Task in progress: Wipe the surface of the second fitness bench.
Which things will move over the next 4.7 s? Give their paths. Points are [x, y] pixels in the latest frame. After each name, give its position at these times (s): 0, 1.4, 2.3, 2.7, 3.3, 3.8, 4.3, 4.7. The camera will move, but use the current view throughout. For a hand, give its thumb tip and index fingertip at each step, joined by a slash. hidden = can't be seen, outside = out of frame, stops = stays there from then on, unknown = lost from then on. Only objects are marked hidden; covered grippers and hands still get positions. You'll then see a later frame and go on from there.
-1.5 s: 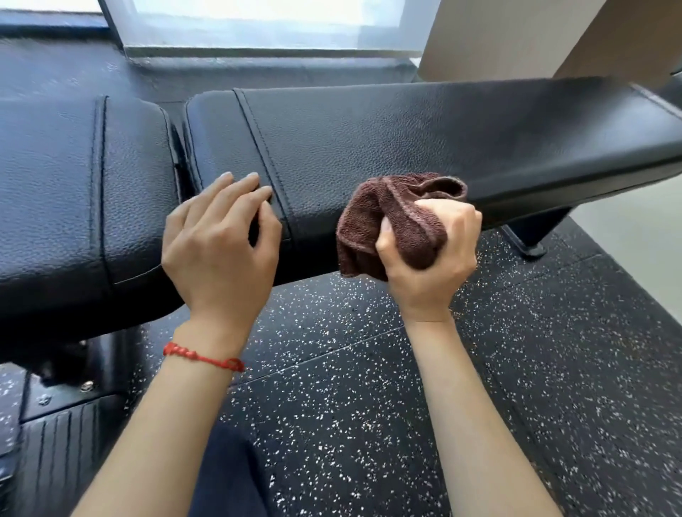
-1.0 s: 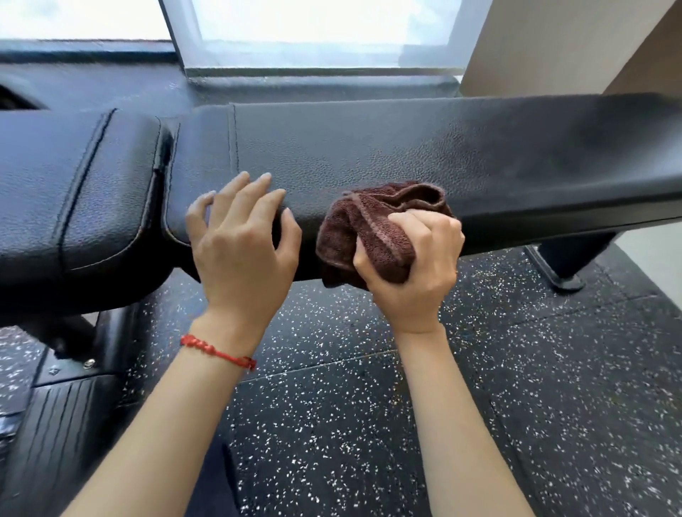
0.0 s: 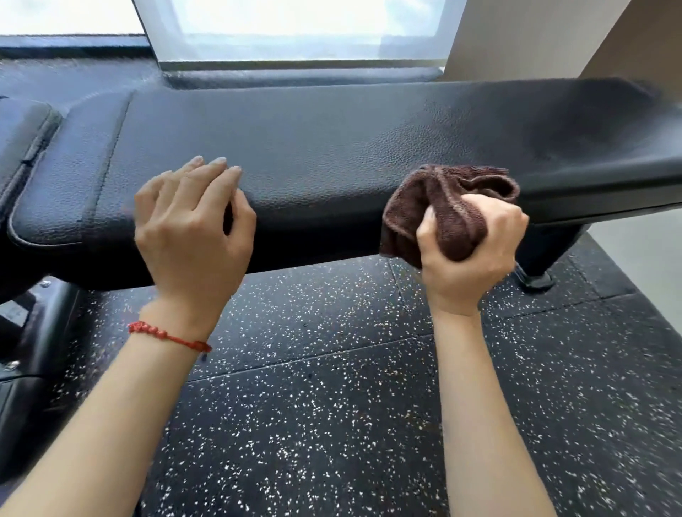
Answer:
brown towel: [441, 211] [565, 192] [637, 185] [648, 185] [545, 193] [496, 151] outside hidden
left hand: [230, 182]/[234, 170] [456, 165]/[440, 156] [454, 164]/[441, 155] [455, 164]/[442, 155] [456, 175]/[442, 164] [369, 145]/[361, 136] [272, 33]/outside unknown
right hand: [440, 201]/[462, 200] [565, 187]/[585, 180] [643, 180]/[662, 176] [656, 177]/[668, 180] [550, 178]/[566, 179] [505, 121]/[526, 129] outside unknown

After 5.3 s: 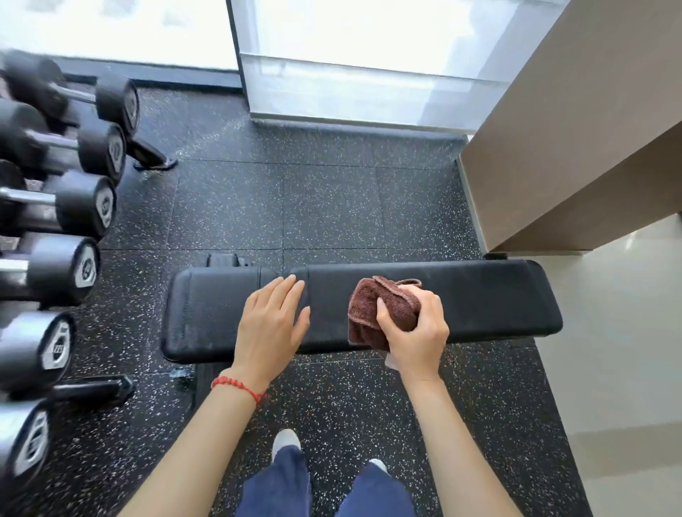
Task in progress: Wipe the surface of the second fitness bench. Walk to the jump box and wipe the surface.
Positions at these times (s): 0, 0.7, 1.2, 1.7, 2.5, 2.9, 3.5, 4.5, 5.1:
brown towel: [382, 310] [272, 234] [115, 370] outside hidden hidden hidden hidden hidden
left hand: [305, 306]/[296, 288] [196, 292]/[166, 288] [65, 491]/outside outside unknown
right hand: [383, 298]/[396, 291] [263, 224]/[271, 203] [90, 370]/[99, 337] outside unknown

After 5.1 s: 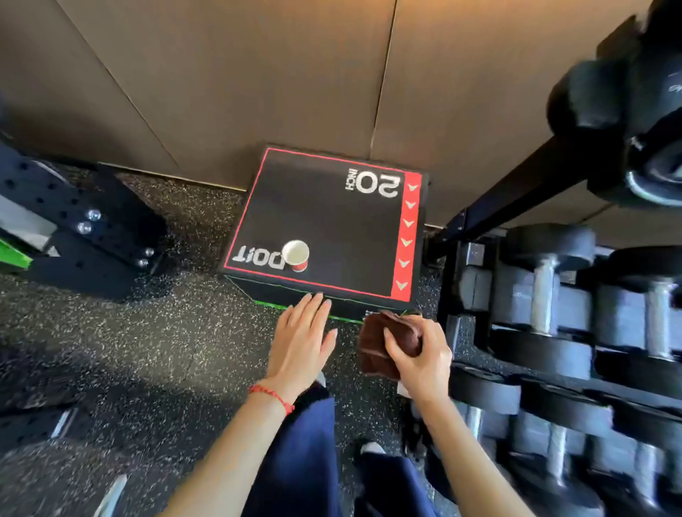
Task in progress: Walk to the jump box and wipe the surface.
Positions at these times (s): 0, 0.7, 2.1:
brown towel: [388, 342] [380, 273] [371, 263]
left hand: [328, 336]/[322, 307] [338, 267]/[332, 250] [352, 262]/[345, 261]
right hand: [385, 332]/[399, 323] [378, 266]/[390, 262] [360, 262]/[370, 257]

